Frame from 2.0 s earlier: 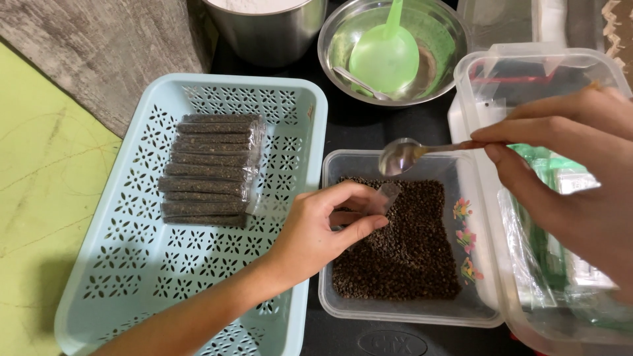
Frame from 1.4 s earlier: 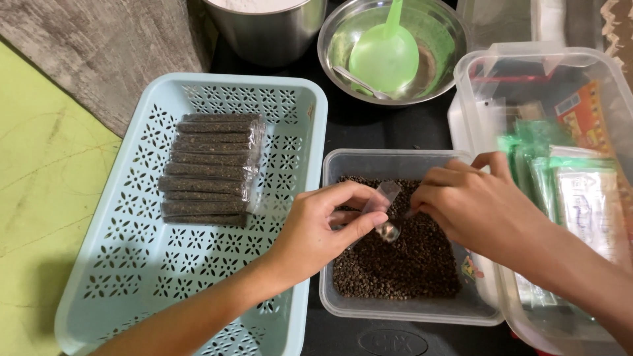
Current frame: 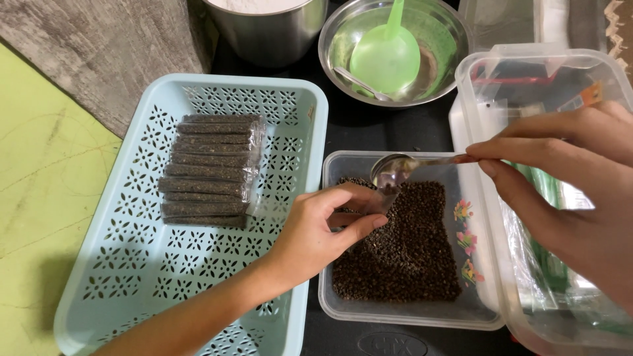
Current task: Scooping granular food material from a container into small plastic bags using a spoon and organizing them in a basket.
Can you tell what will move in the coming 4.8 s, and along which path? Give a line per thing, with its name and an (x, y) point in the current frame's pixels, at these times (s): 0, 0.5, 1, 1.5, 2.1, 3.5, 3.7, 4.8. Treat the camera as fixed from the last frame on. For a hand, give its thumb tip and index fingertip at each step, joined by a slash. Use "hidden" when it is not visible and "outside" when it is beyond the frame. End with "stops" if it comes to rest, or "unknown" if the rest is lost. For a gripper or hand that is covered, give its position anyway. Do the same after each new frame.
small metal spoon with red handle: (435, 161) (426, 196) (420, 203) stops
narrow clear plastic bag: (376, 202) (375, 203) (378, 207) (446, 193) (438, 201) (428, 167) (437, 162) (435, 163)
left hand: (382, 227)/(385, 205) (382, 224)/(385, 206) (382, 224)/(378, 180) (404, 260)/(404, 212) (395, 260)/(399, 225) (388, 245)/(397, 215) (393, 251)/(401, 210) (339, 241)/(353, 226)
right hand: (484, 158)/(470, 143) (446, 194)/(441, 184) (396, 232)/(381, 199) (478, 168)/(481, 168) (484, 156)/(485, 163) (466, 174)/(445, 131) (442, 180)/(431, 175) (530, 97)/(539, 99)

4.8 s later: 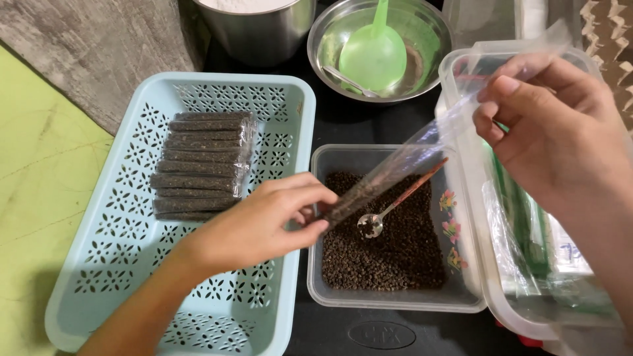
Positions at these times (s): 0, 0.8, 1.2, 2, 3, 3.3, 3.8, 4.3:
small metal spoon with red handle: (403, 197) (403, 197) (403, 197) hidden hidden (392, 191) (402, 192) (420, 161)
narrow clear plastic bag: (415, 151) (321, 202) (339, 213) (345, 217) (344, 213) (345, 213) (341, 217) (339, 210)
left hand: (326, 229)/(340, 216) (301, 186)/(308, 160) (360, 231)/(361, 193) (367, 231)/(368, 218) (360, 223)/(373, 197) (358, 224)/(369, 209) (366, 229)/(370, 208) (362, 223)/(365, 201)
right hand: (500, 85)/(508, 87) (383, 209)/(384, 201) (373, 214)/(378, 205) (404, 197)/(397, 193) (417, 205)/(390, 201) (428, 183)/(409, 182) (426, 191)/(412, 188) (455, 156)/(433, 150)

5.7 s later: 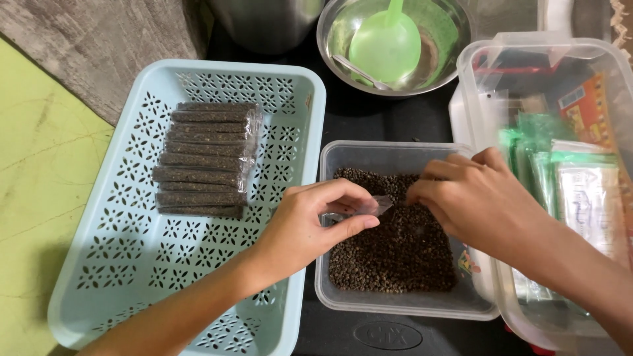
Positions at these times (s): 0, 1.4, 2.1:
small metal spoon with red handle: hidden (422, 162) (418, 179)
right hand: (423, 198)/(414, 202) (467, 156)/(448, 156) (445, 177)/(435, 175)

